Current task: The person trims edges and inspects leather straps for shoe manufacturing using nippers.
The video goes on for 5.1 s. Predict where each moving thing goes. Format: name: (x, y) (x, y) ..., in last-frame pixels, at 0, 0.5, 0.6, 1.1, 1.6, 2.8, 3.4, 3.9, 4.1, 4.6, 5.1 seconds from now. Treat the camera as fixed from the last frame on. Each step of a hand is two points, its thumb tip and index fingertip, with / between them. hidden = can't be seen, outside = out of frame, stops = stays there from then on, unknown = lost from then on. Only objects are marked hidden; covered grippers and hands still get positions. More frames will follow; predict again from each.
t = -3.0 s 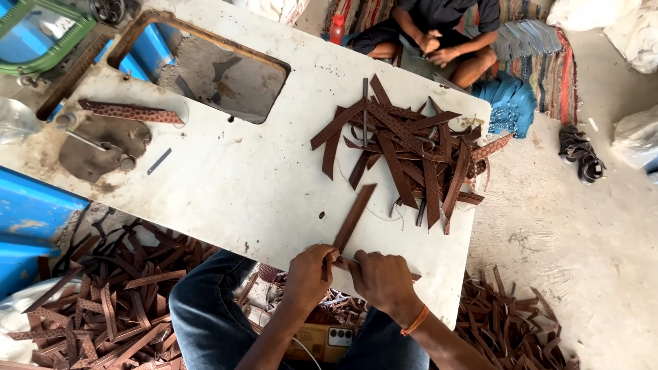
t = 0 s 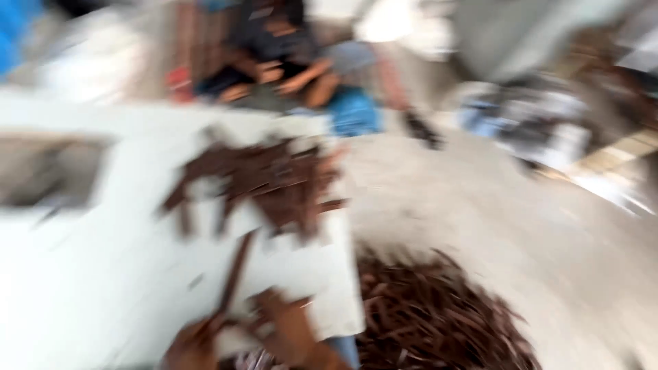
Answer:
brown V-shaped leather strap: (233, 277) (209, 290) (199, 290) (191, 287) (190, 286) (199, 287) (200, 283) (201, 282) (203, 282) (203, 284) (197, 283)
small metal nippers: hidden (212, 328) (207, 327) (209, 320) (207, 320) (202, 325) (201, 324) (204, 324) (204, 326) (197, 330) (193, 326)
left hand: (234, 350)/(235, 347) (195, 329)/(197, 328) (191, 330)/(192, 329) (191, 329)/(193, 328) (193, 332)/(191, 326) (189, 330)/(187, 327) (187, 329)/(192, 324) (182, 330)/(191, 325) stops
right hand: (257, 334)/(263, 318) (215, 333)/(223, 322) (208, 333)/(223, 326) (211, 325)/(224, 321) (211, 323)/(224, 317) (208, 327)/(225, 321) (200, 330)/(219, 322) (200, 330)/(222, 325) (208, 330)/(221, 321) (198, 335)/(214, 329) (192, 331)/(208, 322)

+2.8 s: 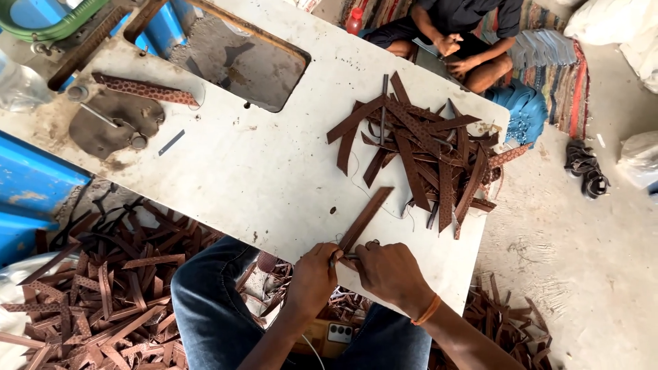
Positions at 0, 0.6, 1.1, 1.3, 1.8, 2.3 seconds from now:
left hand: (337, 254)/(336, 250) (332, 251)/(335, 249) (328, 250)/(333, 250) (326, 247)/(331, 251) (325, 246)/(330, 254) (330, 249)/(334, 252)
right hand: (355, 261)/(368, 265) (350, 260)/(364, 264) (350, 260)/(365, 267) (355, 264)/(365, 264) (346, 263)/(358, 266) (345, 257)/(357, 257)

